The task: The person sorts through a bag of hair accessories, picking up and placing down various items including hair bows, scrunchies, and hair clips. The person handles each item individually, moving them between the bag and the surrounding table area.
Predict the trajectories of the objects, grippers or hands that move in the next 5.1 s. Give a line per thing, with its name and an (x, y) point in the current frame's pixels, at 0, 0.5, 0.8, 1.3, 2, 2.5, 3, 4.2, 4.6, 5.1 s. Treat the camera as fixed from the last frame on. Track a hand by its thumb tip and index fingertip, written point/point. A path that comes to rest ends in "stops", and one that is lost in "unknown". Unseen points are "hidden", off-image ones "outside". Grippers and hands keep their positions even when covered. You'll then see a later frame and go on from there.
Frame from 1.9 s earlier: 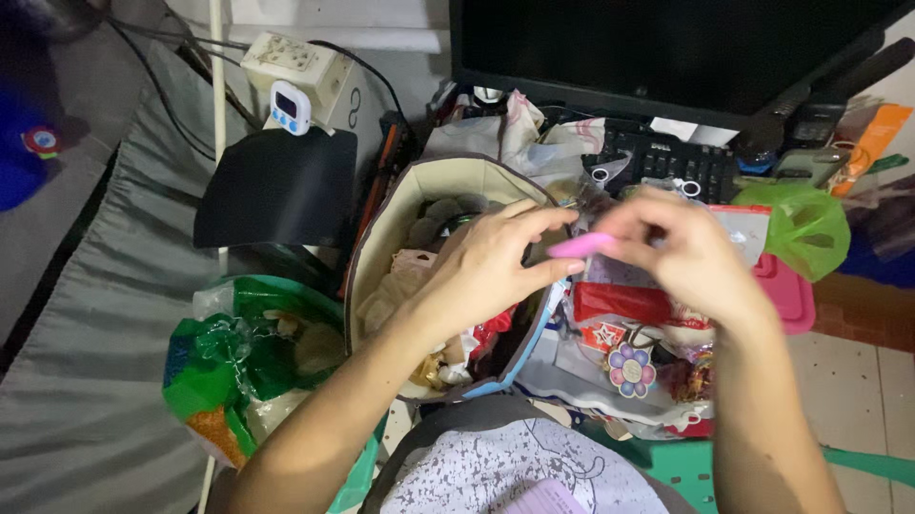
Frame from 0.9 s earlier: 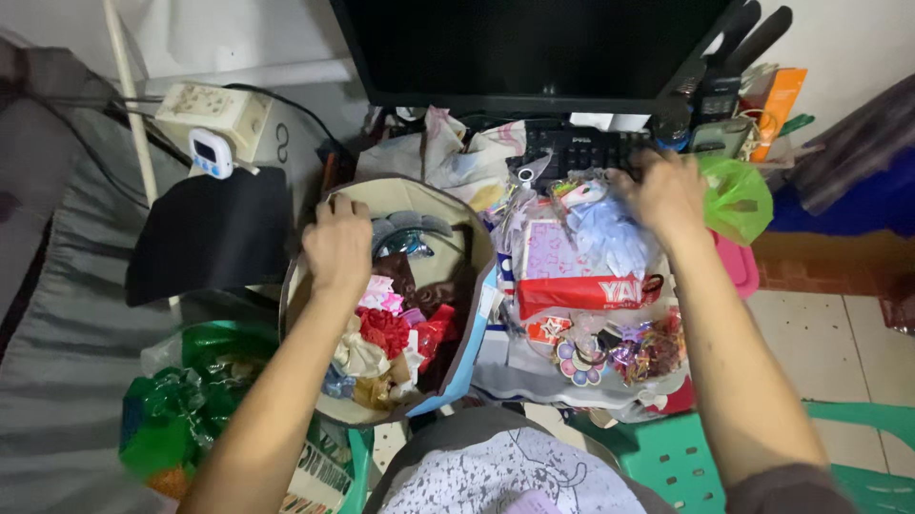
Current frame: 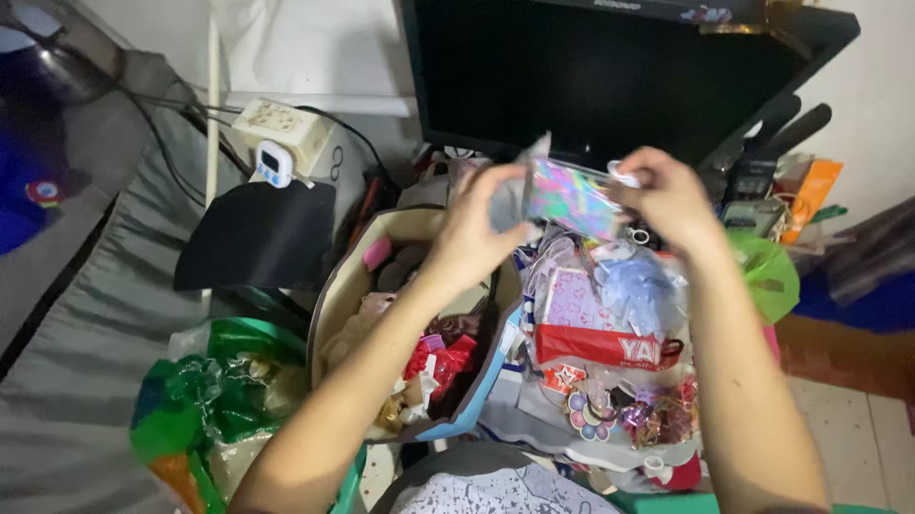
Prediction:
pouch of pastel hair elastics: (575, 198) (551, 213) (455, 232) (449, 256) (446, 270) (476, 280) stops
light blue bow on card: (636, 286) (636, 286) (636, 286) (636, 286) (638, 258) (650, 288) (416, 248) (334, 338) (402, 364) (420, 368)
white star hair clip: hidden hidden hidden hidden hidden hidden hidden (597, 296) (503, 301) (394, 322)
left hand: (531, 234)/(515, 174) (529, 226)/(522, 177) (446, 243)/(435, 202) (436, 255)/(424, 242) (423, 272)/(419, 262) (527, 289)/(515, 258) (385, 232)/(397, 211) (272, 330)/(280, 303) (386, 340)/(403, 325) (416, 342)/(393, 294)
right hand: (608, 190)/(618, 181) (613, 189)/(634, 171) (513, 224)/(518, 198) (768, 228)/(767, 219) (634, 287)/(684, 214) (640, 315)/(695, 230) (570, 364)/(573, 354) (619, 306)/(599, 291) (512, 300)/(501, 289) (408, 319)/(396, 307)

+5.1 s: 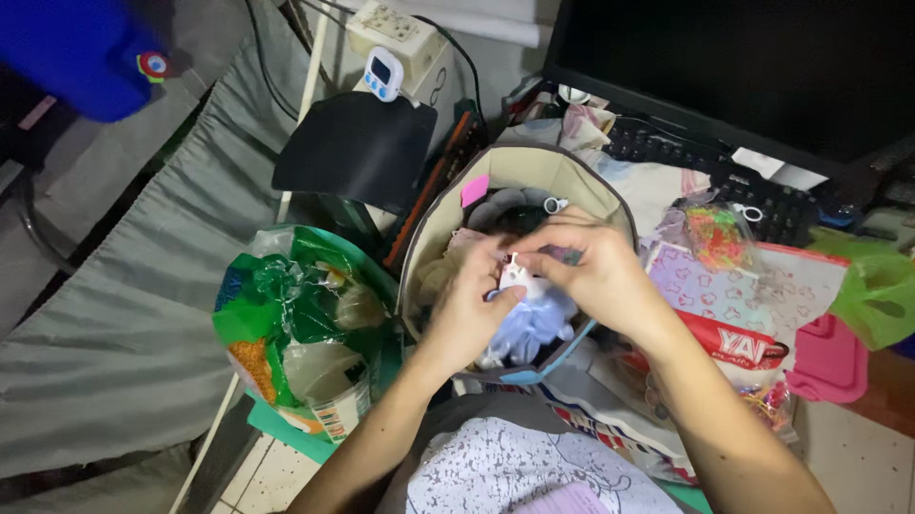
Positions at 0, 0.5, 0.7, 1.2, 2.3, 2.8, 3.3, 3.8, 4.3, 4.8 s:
light blue bow on card: (526, 317) (512, 330) (522, 326) (586, 302) (514, 286) (632, 287) (711, 305) (659, 342) (570, 310) (675, 339)
white star hair clip: (513, 266) (517, 299) (536, 291) (614, 245) (544, 219) (672, 242) (740, 267) (674, 294) (557, 218) (676, 268)
left hand: (522, 291)/(506, 237) (517, 308)/(501, 259) (529, 301)/(523, 257) (606, 243)/(591, 243) (541, 205)/(524, 206) (639, 255)/(626, 243) (718, 258)/(698, 247) (686, 313)/(650, 298) (553, 240)/(552, 242) (665, 281)/(667, 274)
right hand: (528, 265)/(519, 250) (545, 306)/(538, 297) (563, 306)/(566, 292) (610, 262)/(619, 256) (543, 240)/(549, 234) (697, 245)/(679, 231) (758, 279)/(741, 262) (694, 311)/(686, 293) (790, 303)/(780, 298) (725, 385)/(728, 376)

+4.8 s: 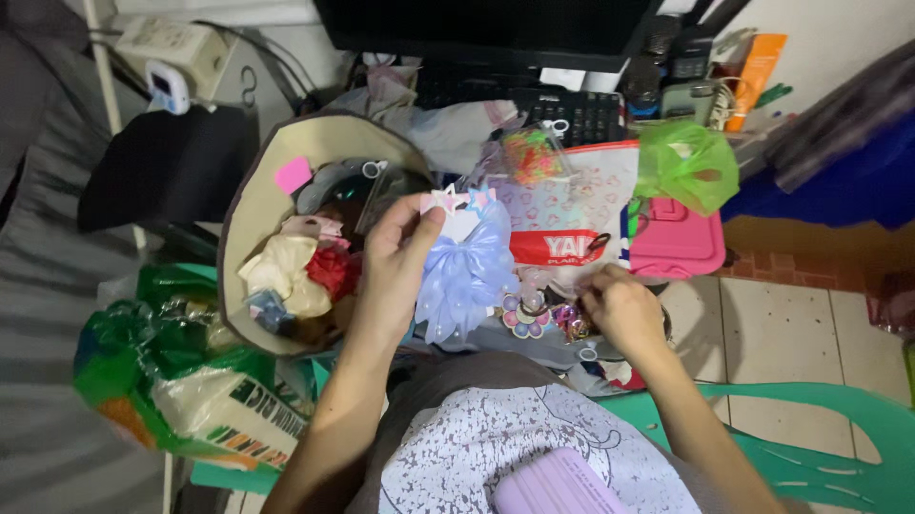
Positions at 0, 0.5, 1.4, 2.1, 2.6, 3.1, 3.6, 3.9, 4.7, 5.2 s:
light blue bow on card: (465, 264) (521, 311) (522, 309) (512, 307) (508, 298) (495, 296) (490, 302) (494, 300) (260, 272) (197, 291)
white star hair clip: (448, 200) (523, 250) hidden (551, 270) (547, 266) hidden hidden hidden hidden (164, 230)
purple star hair clip: hidden (604, 244) (564, 235) (536, 241) (517, 239) (517, 248) (496, 262) (433, 260) (204, 253) (136, 253)
left hand: (438, 215)/(446, 208) (511, 261)/(519, 254) (527, 290)/(526, 266) (522, 293)/(517, 264) (516, 282)/(505, 261) (505, 281)/(495, 262) (499, 283)/(491, 265) (485, 287)/(482, 268) (219, 262)/(197, 263) (147, 276)/(129, 272)
right hand: (582, 297)/(586, 288) (608, 257)/(622, 248) (578, 231)/(582, 224) (550, 235)/(546, 220) (534, 240)/(532, 233) (526, 266)/(509, 243) (522, 267)/(512, 259) (516, 271)/(504, 265) (219, 234)/(214, 226) (249, 210)/(257, 193)

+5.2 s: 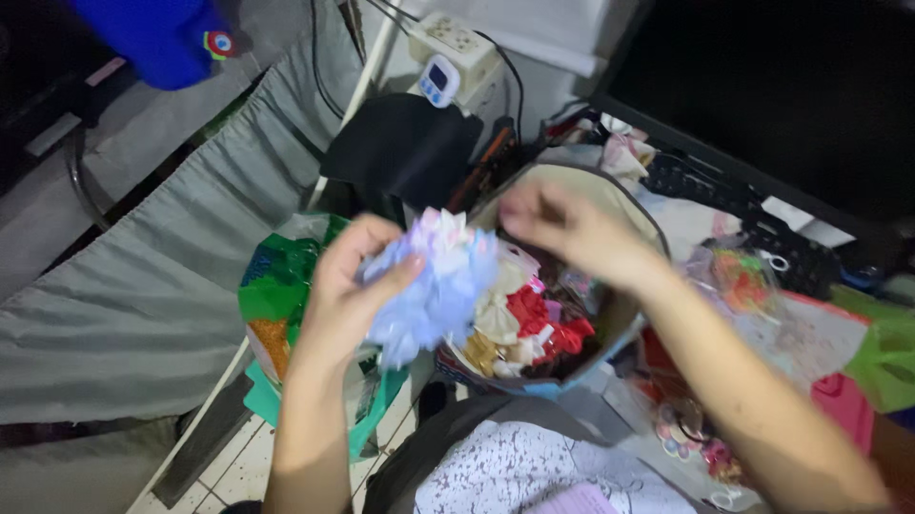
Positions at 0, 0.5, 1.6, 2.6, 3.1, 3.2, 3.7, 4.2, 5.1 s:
light blue bow on card: (432, 286) (443, 344) (423, 317) (447, 213) (535, 314) (527, 334) (502, 323) stops
white star hair clip: (452, 230) (489, 335) hidden (449, 159) hidden hidden hidden hidden hidden
purple star hair clip: (420, 240) (476, 328) hidden (430, 169) hidden hidden hidden hidden hidden
pink bow on card: hidden (493, 271) (577, 174) (518, 320) (571, 320) stops
left hand: (422, 264)/(406, 253) (462, 335)/(460, 312) (455, 302)/(480, 283) (430, 205)/(417, 151) (464, 235)/(454, 188) (455, 266)/(450, 213) (436, 284)/(441, 227) (488, 276)/(511, 233) (579, 243)/(565, 216)
right hand: (510, 233)/(510, 216) (527, 363)/(520, 356) (637, 176)/(650, 127) (542, 336)/(538, 284) (557, 310)/(561, 266) (546, 329)/(522, 278) (703, 274)/(699, 253) (732, 282)/(725, 250) (622, 228)/(617, 190)

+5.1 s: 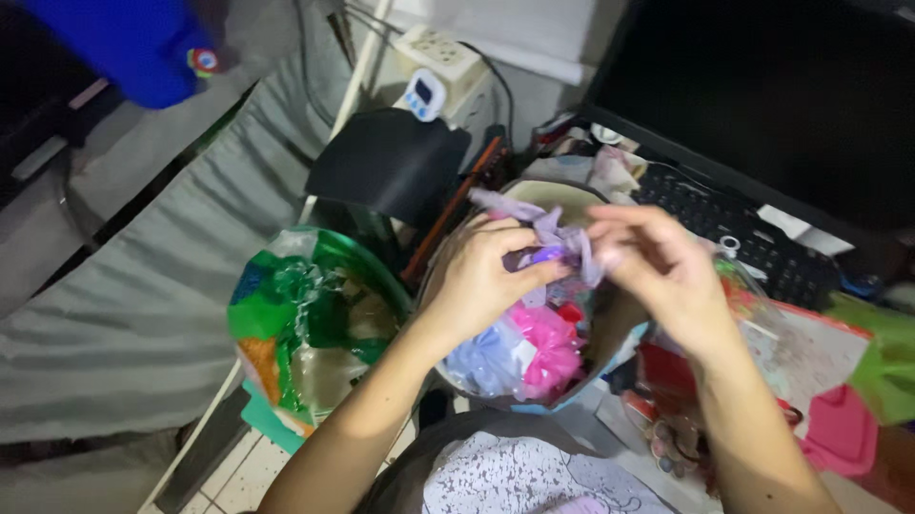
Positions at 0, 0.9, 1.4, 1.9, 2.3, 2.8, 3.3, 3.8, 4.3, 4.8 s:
lilac ruffled headband: (543, 240) (573, 207) (541, 239) (528, 225) (573, 219) (555, 219) (549, 226) (558, 243) (563, 222) (546, 247)
left hand: (561, 275)/(548, 248) (517, 252)/(520, 212) (476, 283)/(478, 282) (523, 251)/(497, 216) (527, 235)/(524, 225) (536, 234)/(530, 226) (505, 230)/(509, 224) (541, 252)/(540, 234) (504, 265)/(511, 228) (489, 284)/(487, 282)
right hand: (604, 260)/(599, 222) (624, 208)/(624, 203) (583, 228)/(579, 224) (564, 237)/(544, 227) (540, 255)/(524, 257) (577, 231)/(569, 192) (579, 227)/(574, 216) (599, 244)/(583, 228) (599, 212)/(594, 200) (580, 238)/(571, 233)

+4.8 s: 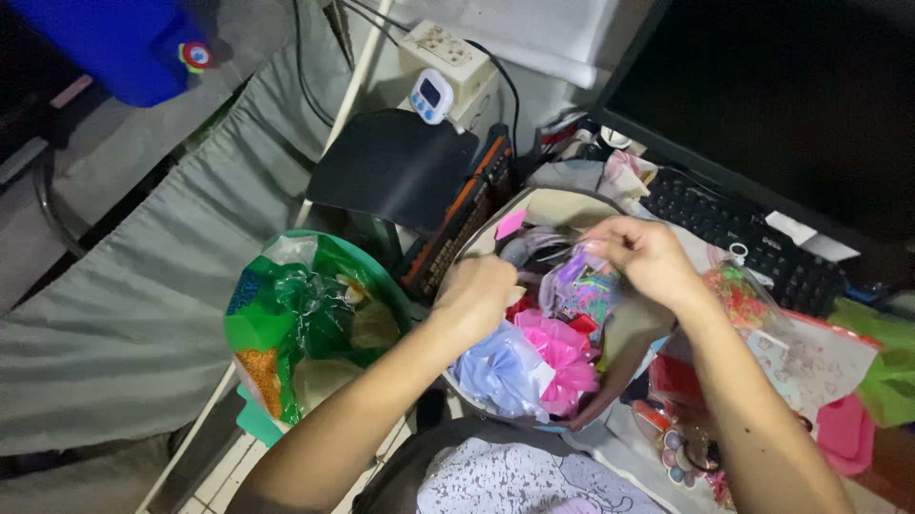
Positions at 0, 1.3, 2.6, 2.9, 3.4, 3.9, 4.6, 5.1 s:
lilac ruffled headband: (555, 257) (509, 264) stops
pouch of neon hair elastics: (742, 294) hidden (704, 316) (731, 348) (848, 418) (801, 323) (570, 292) (650, 310)
left hand: (497, 295)/(494, 293) (472, 286)/(483, 271) (660, 278)/(647, 289) (706, 347)/(733, 327) (828, 390)/(863, 390) (716, 295)/(706, 258) (567, 272)/(561, 256) (736, 400)/(805, 331)
right hand: (591, 250)/(581, 244) (695, 244)/(689, 234) (724, 339)/(712, 349) (778, 351)/(774, 343) outside/(857, 344) (830, 324)/(820, 314) (643, 389)/(654, 370) (826, 433)/(827, 411)

